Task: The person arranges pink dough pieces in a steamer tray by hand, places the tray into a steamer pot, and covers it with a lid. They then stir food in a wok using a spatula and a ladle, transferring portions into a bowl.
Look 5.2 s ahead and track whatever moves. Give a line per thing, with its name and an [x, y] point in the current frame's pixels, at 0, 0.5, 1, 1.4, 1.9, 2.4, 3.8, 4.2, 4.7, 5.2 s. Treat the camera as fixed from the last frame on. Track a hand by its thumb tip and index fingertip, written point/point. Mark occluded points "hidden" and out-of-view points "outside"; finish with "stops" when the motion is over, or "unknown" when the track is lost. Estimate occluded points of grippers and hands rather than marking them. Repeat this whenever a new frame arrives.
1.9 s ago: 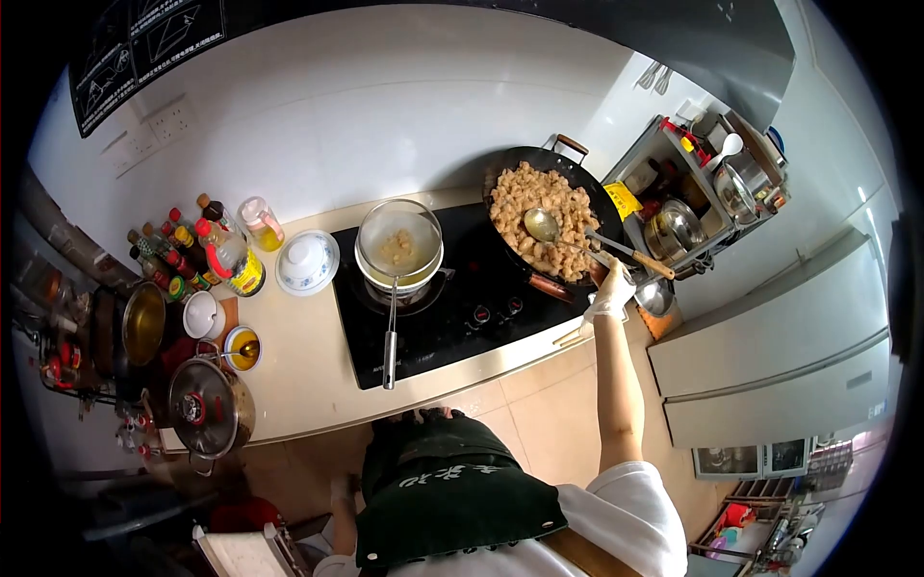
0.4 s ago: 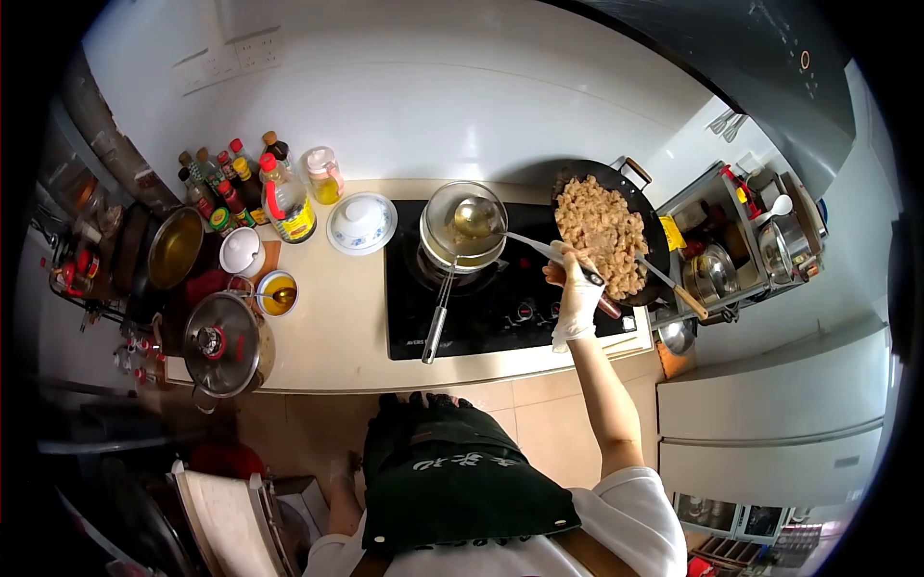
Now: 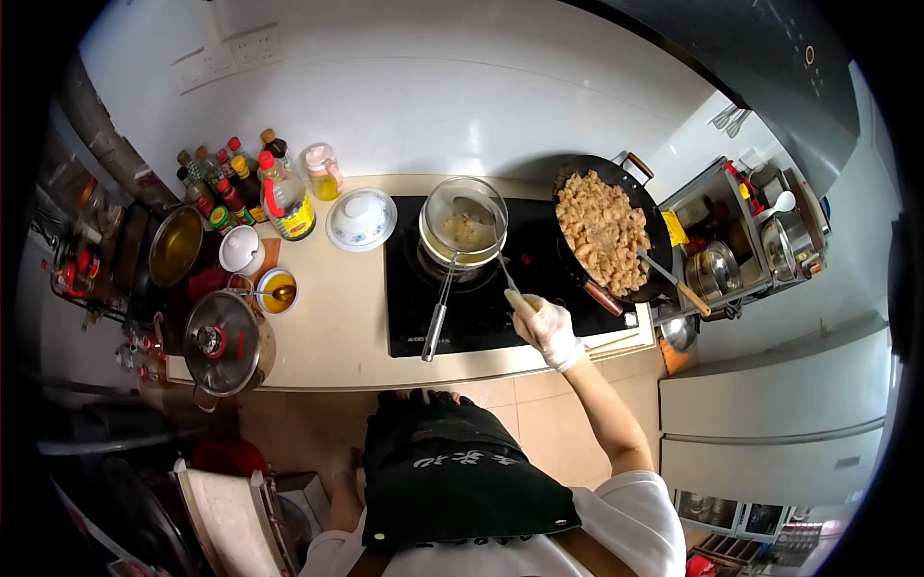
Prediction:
metal ladle: [472, 212] [610, 228] [606, 240] [604, 240] [607, 236] [595, 234] [475, 205] [509, 197] [600, 236] [602, 240]
left hand: [357, 455]/[360, 445] [349, 456]/[352, 449] [347, 454]/[352, 447] [344, 455]/[352, 448] [340, 443]/[349, 436] [354, 446]/[355, 445] [350, 468]/[349, 461] [349, 460]/[348, 453] [348, 446]/[353, 436] [354, 455]/[359, 446]
right hand: [527, 306]/[518, 288] [677, 278]/[671, 275] [670, 266]/[665, 264] [666, 273]/[660, 273] [669, 282]/[664, 277] [665, 284]/[659, 282] [546, 261]/[542, 250] [595, 271]/[585, 264] [673, 264]/[665, 261] [667, 264]/[663, 265]

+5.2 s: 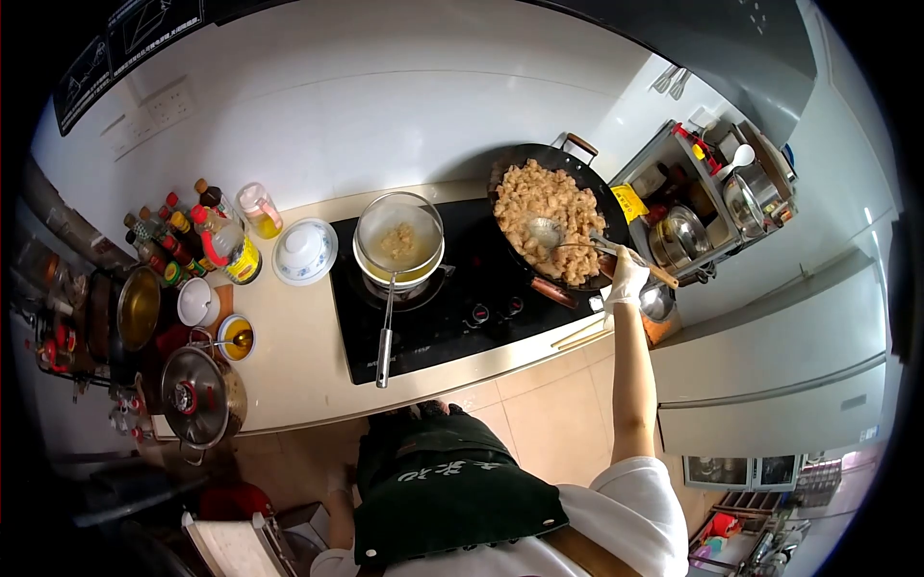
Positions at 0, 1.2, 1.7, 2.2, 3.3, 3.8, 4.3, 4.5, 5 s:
metal ladle: [546, 232] [533, 215] [422, 222] [391, 227] [548, 232] [547, 234] [548, 231] [548, 230] [536, 229]
right hand: [619, 245]/[615, 247] [619, 253]/[612, 249] [546, 242]/[537, 244] [464, 284]/[459, 276] [622, 243]/[615, 242] [616, 249]/[611, 248] [617, 268]/[611, 268] stops

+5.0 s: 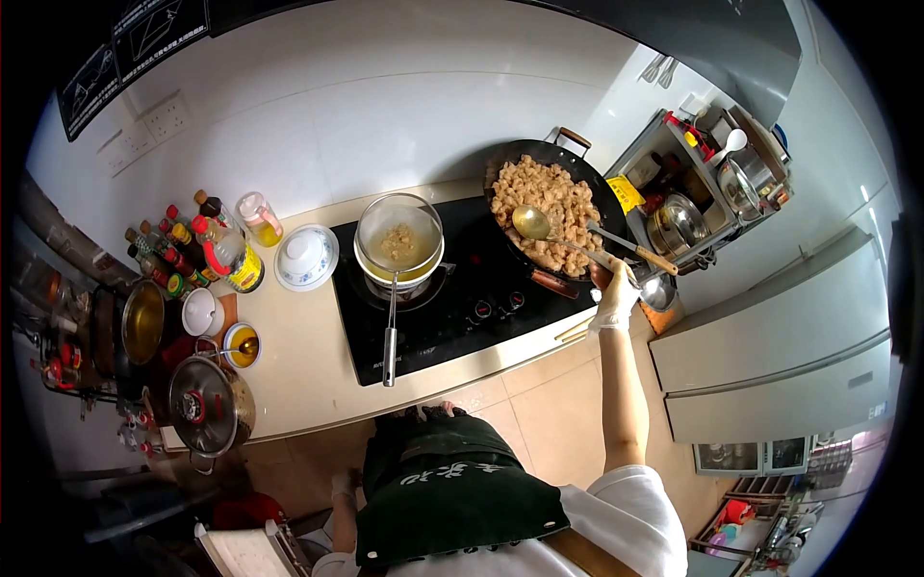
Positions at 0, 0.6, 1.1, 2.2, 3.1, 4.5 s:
metal ladle: [533, 222] [533, 224] [533, 227] [388, 236] [543, 220] [543, 220]
left hand: [355, 472]/[359, 478] [358, 475]/[358, 478] [355, 480]/[355, 479] [354, 504]/[356, 500] [348, 486]/[351, 477] [347, 484]/[358, 474]
right hand: [616, 258]/[610, 257] [617, 259]/[609, 257] [617, 260]/[610, 259] [481, 250]/[473, 250] [616, 234]/[612, 233] [620, 253]/[614, 251]

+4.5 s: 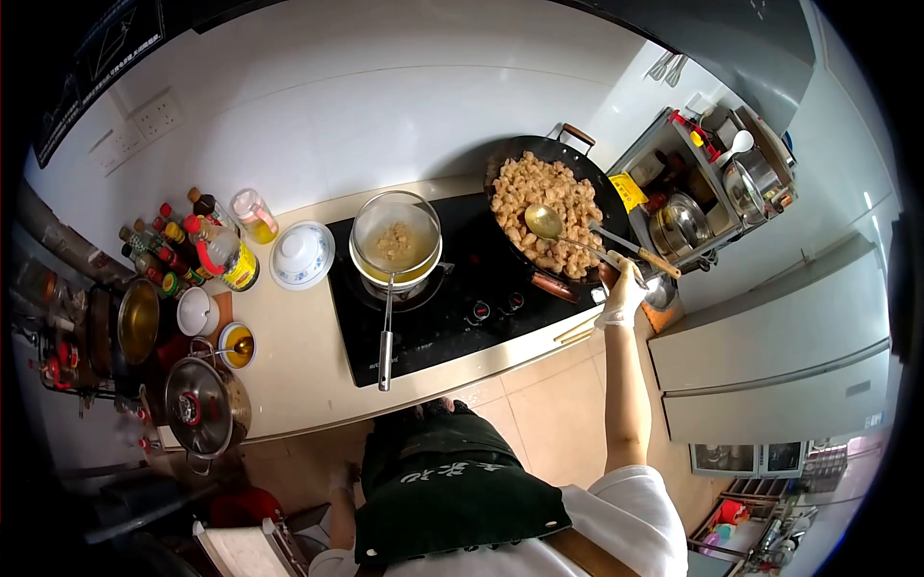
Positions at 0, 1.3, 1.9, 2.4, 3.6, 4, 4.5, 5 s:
metal ladle: [544, 221] [407, 218] [380, 231] [538, 212] [544, 226] [546, 227] [547, 230] [502, 211]
left hand: [343, 483]/[354, 473] [354, 494]/[355, 487] [349, 499]/[354, 489] [346, 474]/[348, 464] [353, 477]/[355, 471] [356, 468]/[359, 459] [347, 458]/[355, 462] [357, 483]/[354, 482]
right hand: [623, 258]/[617, 255] [538, 235]/[528, 234] [453, 315]/[439, 304] [629, 244]/[620, 239] [618, 260]/[613, 257] [622, 268]/[614, 264] [631, 274]/[622, 269] [615, 250]/[608, 248]

